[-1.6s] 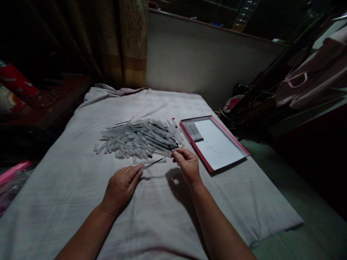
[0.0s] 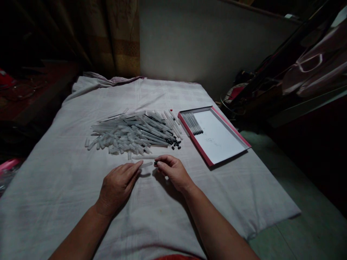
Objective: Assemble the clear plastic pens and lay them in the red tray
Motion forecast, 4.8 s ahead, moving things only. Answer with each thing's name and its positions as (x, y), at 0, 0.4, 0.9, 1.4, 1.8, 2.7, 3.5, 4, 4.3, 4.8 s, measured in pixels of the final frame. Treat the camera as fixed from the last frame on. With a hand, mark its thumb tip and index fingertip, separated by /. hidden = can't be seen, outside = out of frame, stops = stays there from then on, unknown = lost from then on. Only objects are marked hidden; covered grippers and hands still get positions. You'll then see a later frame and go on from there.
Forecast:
clear plastic pen barrel: (145, 165) (147, 167) (148, 168) (148, 167) (148, 167) (149, 167) (151, 164) (159, 155) (160, 154) (161, 166)
clear pen cap: hidden hidden hidden hidden hidden (129, 156) (129, 156) (126, 153) (124, 151) (120, 170)
left hand: (139, 173)/(143, 162) (140, 174)/(144, 164) (141, 174)/(145, 165) (141, 174)/(146, 166) (141, 174)/(145, 166) (141, 174)/(145, 166) (142, 171)/(142, 165) (129, 153)/(127, 153) (128, 153)/(126, 155) (119, 170)/(120, 166)
right hand: (155, 164)/(156, 162) (157, 165)/(152, 165) (155, 165)/(153, 167) (156, 168)/(153, 164) (157, 167)/(154, 164) (157, 167)/(153, 167) (161, 158)/(158, 155) (165, 157)/(162, 158) (166, 157)/(164, 155) (170, 156)/(166, 153)

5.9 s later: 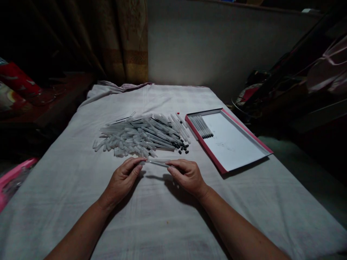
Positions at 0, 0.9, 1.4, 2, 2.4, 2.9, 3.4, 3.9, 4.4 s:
clear plastic pen barrel: (159, 164) (163, 164) (158, 170) (158, 172) (155, 170) (156, 168) (212, 121) (205, 124) (206, 124)
clear pen cap: (143, 162) (138, 163) (141, 167) (146, 171) (144, 171) (145, 167) hidden hidden hidden
left hand: (142, 165)/(146, 161) (142, 166)/(141, 164) (141, 164)/(139, 165) (152, 174)/(149, 171) (151, 173)/(148, 173) (150, 167)/(148, 165) (143, 164)/(145, 160) stops
right hand: (168, 168)/(163, 166) (173, 169)/(167, 167) (169, 174)/(164, 173) (168, 177)/(163, 177) (166, 177)/(163, 184) (168, 173)/(164, 177) (218, 125)/(217, 125) (208, 125)/(207, 123) (210, 125)/(208, 124)

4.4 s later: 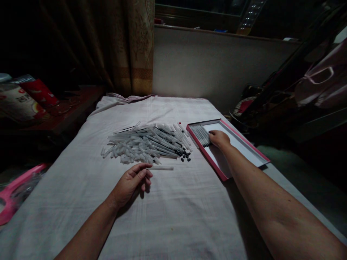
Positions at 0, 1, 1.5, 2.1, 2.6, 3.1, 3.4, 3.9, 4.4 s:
clear plastic pen barrel: hidden (183, 143) (168, 162) (161, 174) (156, 171) stops
thin black ink refill: hidden hidden hidden hidden (180, 142) (188, 143) (182, 157) (179, 160) (172, 165)
left hand: (149, 171)/(151, 168) (150, 173)/(151, 168) (153, 173)/(151, 165) (154, 182)/(156, 177) (151, 177)/(152, 173) (151, 176)/(153, 172) (150, 177)/(152, 172) (149, 175)/(150, 170) (151, 177)/(152, 172)
right hand: (210, 135)/(208, 133) (186, 144)/(185, 146) (180, 166)/(179, 164) (171, 175)/(168, 172) (184, 145)/(183, 143) (197, 144)/(194, 143) (201, 151)/(198, 153) (200, 151)/(198, 155) (186, 158)/(182, 159)

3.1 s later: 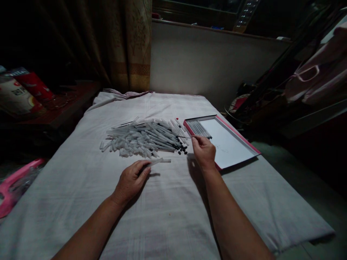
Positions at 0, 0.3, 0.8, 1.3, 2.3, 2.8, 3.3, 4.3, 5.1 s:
thin black ink refill: (185, 137) (179, 149) (176, 152) (169, 157) hidden hidden hidden hidden hidden
small black end plug: hidden hidden hidden hidden (181, 152) (176, 156) (173, 157) (164, 162) (165, 164)
right hand: (193, 138)/(190, 137) (196, 143)/(194, 146) (196, 143)/(194, 147) (182, 150)/(179, 151) (180, 155)/(179, 152) (177, 157)/(177, 155) (174, 158)/(171, 153) (165, 163)/(163, 164) (165, 164)/(166, 171)

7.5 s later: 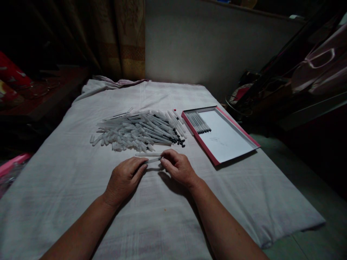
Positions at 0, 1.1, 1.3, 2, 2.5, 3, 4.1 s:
clear plastic pen barrel: (152, 160) (152, 157) (153, 158) (166, 147) (165, 150) (156, 159) (149, 163)
clear pen cap: hidden hidden hidden (150, 148) (148, 148) (142, 159) (137, 163)
left hand: (146, 166)/(148, 162) (141, 162)/(141, 160) (141, 162)/(140, 160) (147, 151)/(149, 145) (147, 152)/(147, 148) (141, 162)/(143, 158) (143, 164)/(142, 164)
right hand: (162, 160)/(160, 160) (165, 154)/(165, 158) (165, 153)/(165, 158) (176, 152)/(172, 149) (173, 151)/(171, 152) (168, 159)/(166, 162) (160, 164)/(157, 170)

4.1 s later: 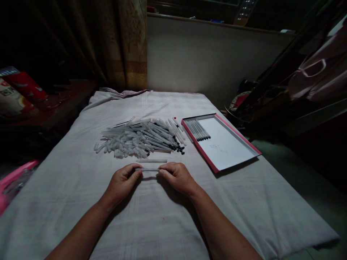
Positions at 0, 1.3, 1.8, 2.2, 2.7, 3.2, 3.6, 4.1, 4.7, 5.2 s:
clear plastic pen barrel: (149, 170) (203, 128) stops
clear plastic pen barrel: hidden hidden hidden (162, 151) (162, 151) (152, 164) (151, 166) (150, 165) (150, 165) (150, 162)
thin black ink refill: hidden hidden hidden hidden hidden hidden hidden (162, 147) (164, 152) (171, 162)
left hand: (144, 170)/(143, 171) (144, 164)/(143, 162) (144, 165)/(144, 162) (144, 164)/(146, 161) (144, 166)/(146, 162) (144, 171)/(147, 160) (146, 171)/(148, 167) (145, 170)/(147, 166) (144, 170)/(147, 164) (139, 166)/(143, 161)
right hand: (160, 172)/(157, 178) (206, 128)/(205, 128) (207, 129)/(206, 128) (201, 126)/(199, 123) (171, 153)/(170, 149) (163, 164)/(160, 166) (171, 151)/(168, 150) (168, 151)/(166, 150) (174, 157)/(170, 155) (183, 163)/(177, 165)

